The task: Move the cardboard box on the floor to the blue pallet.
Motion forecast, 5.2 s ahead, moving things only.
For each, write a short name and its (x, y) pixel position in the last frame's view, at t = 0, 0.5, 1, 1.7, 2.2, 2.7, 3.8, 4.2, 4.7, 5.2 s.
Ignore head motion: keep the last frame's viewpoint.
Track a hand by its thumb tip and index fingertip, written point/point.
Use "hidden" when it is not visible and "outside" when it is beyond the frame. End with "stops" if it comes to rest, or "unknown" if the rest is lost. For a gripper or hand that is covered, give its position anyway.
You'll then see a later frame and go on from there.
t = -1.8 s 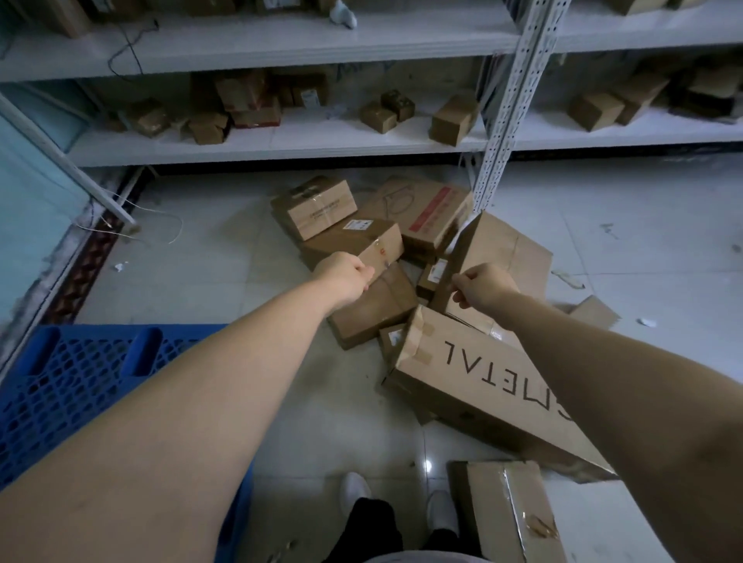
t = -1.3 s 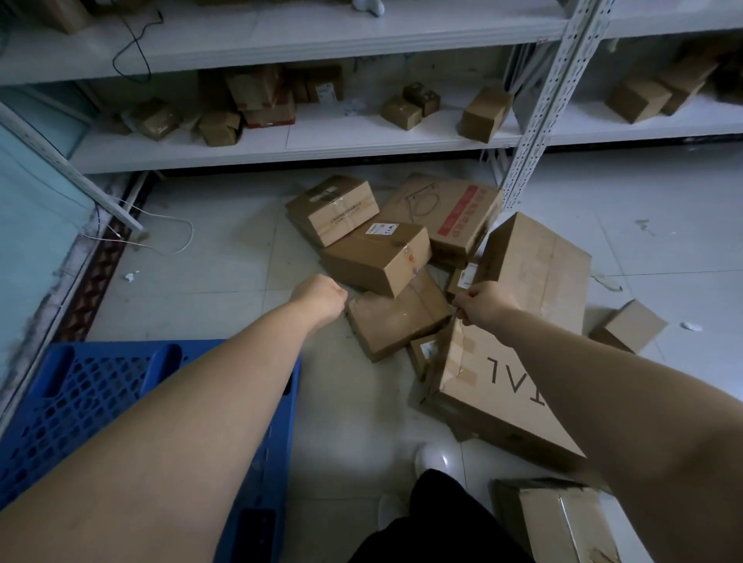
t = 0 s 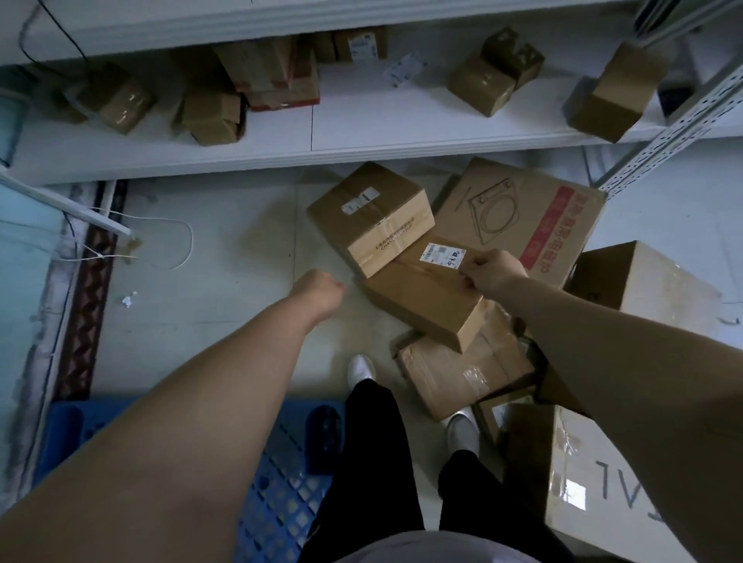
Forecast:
CHANDO cardboard box with white label: (371, 217) (371, 217) (371, 217) (371, 217) (369, 223) (369, 238) (390, 258) (440, 269) (464, 300) (415, 405)
left hand: (341, 283)/(338, 292) (314, 216)/(314, 226) (324, 175)/(323, 186) (335, 205)/(332, 209) unknown
right hand: (465, 265)/(462, 275) (423, 230)/(418, 236) (408, 193)/(404, 201) (394, 202)/(393, 208) (409, 188)/(428, 182) (401, 190)/(418, 189) (435, 233)/(457, 241) (485, 269)/(505, 282) (455, 328)/(473, 358) (343, 451)/(347, 493)

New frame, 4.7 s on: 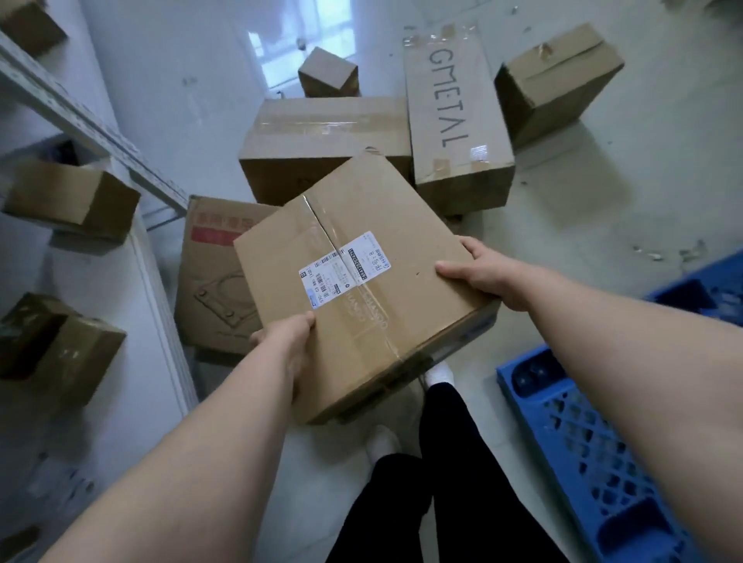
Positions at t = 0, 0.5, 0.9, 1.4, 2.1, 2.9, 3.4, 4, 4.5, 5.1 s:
CHANDO cardboard box with white label: (365, 284) (501, 291) (626, 328) (712, 383) (697, 361) (665, 378) (666, 371) (691, 333) (715, 338) (703, 335)
left hand: (318, 308)/(294, 328) (482, 292)/(410, 286) (650, 318)/(573, 287) outside/(695, 318) outside/(725, 279) (700, 311)/(722, 298) (668, 331)/(645, 318) (703, 321)/(705, 276) (720, 317)/(733, 278) (729, 318)/(713, 303)
right hand: (435, 266)/(448, 242) (627, 327)/(646, 308) outside outside outside (667, 392)/(661, 412) (723, 399)/(742, 438) outside outside outside

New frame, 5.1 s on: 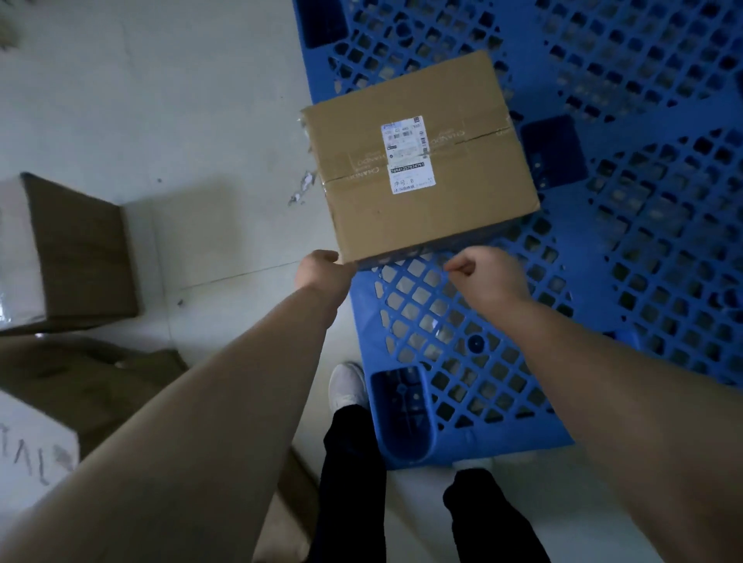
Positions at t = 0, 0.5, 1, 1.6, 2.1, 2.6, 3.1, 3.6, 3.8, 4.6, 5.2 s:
cardboard box with handwritten label and red logo: outside outside outside outside outside outside outside outside (286, 539) (421, 411) (452, 394)
left hand: (352, 262)/(335, 254) (227, 468)/(225, 450) outside outside outside outside outside outside outside (390, 441)/(387, 456) (388, 418)/(330, 391)
right hand: (455, 264)/(446, 262) (322, 417)/(314, 423) outside outside outside outside outside outside/(260, 507) (291, 499)/(292, 441) (425, 330)/(428, 297) (472, 342)/(491, 295)

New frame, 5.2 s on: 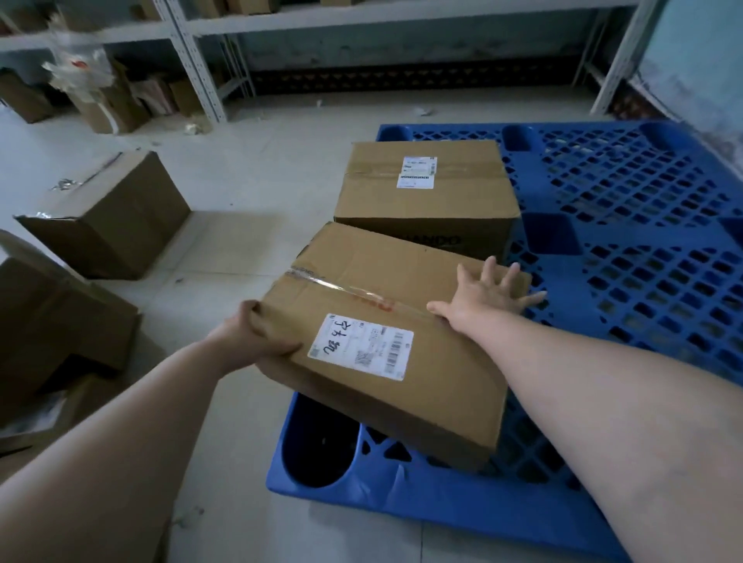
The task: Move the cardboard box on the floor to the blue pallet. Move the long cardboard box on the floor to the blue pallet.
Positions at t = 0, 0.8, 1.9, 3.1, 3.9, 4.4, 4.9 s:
cardboard box with handwritten label and red logo: (389, 337) (413, 309) (445, 299) stops
left hand: (305, 344)/(260, 308) (372, 340)/(311, 294) (170, 413)/(198, 402) outside outside outside outside
right hand: (430, 301)/(460, 261) (447, 279)/(458, 250) (256, 332)/(243, 335) outside outside outside outside

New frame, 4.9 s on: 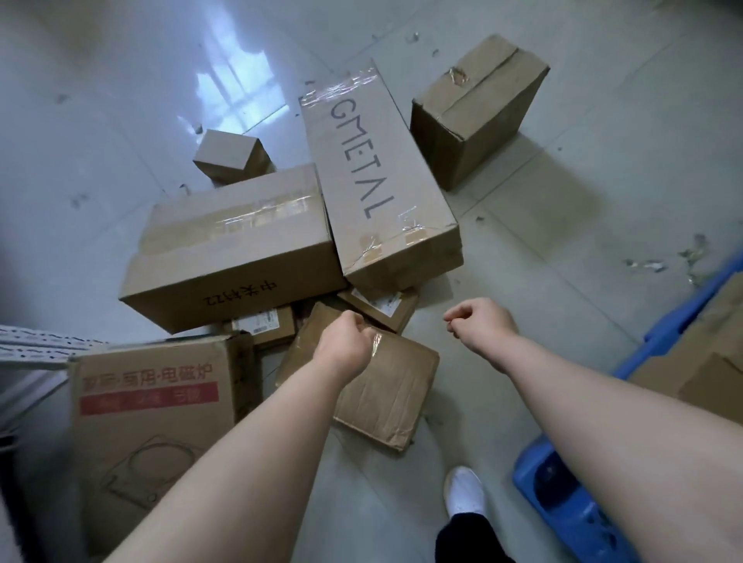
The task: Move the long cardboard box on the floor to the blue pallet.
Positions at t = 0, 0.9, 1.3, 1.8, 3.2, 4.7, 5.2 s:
long GMETAL cardboard box: (377, 180) (373, 166) (375, 171) (384, 168) outside outside outside
left hand: (369, 323)/(360, 317) (349, 245)/(345, 261) (350, 233)/(340, 251) (351, 201)/(332, 218) (675, 219)/(562, 194) outside outside
right hand: (454, 321)/(443, 319) (420, 185)/(437, 176) (412, 179)/(428, 179) (417, 154)/(435, 159) outside outside outside

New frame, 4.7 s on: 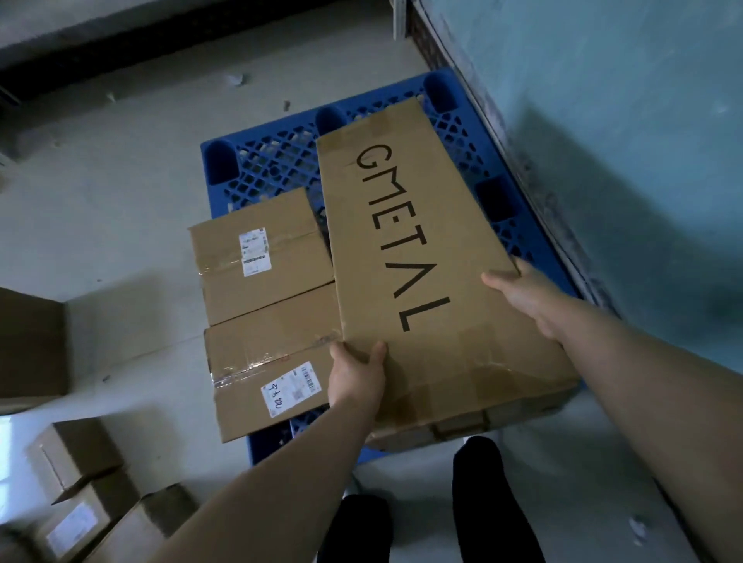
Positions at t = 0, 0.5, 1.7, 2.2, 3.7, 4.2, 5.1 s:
CHANDO cardboard box with white label: (261, 253) (261, 253) (261, 253) (261, 253) (261, 253) (261, 256) (261, 285)
cardboard box with handwritten label and red logo: (274, 360) (274, 360) (274, 360) (278, 361) (291, 403) stops
long GMETAL cardboard box: (424, 267) (419, 254) (395, 263) stops
left hand: (377, 338)/(349, 340) (404, 314)/(384, 317) (307, 389)/(317, 346) (280, 386)/(276, 358) (258, 456)/(212, 435) (220, 323)/(199, 326) (227, 351)/(210, 359)
right hand: (483, 268)/(503, 260) (472, 254)/(479, 248) (435, 336)/(461, 298) (349, 352)/(371, 307) (344, 430)/(334, 389) (306, 307)/(302, 276) (305, 337)/(299, 306)

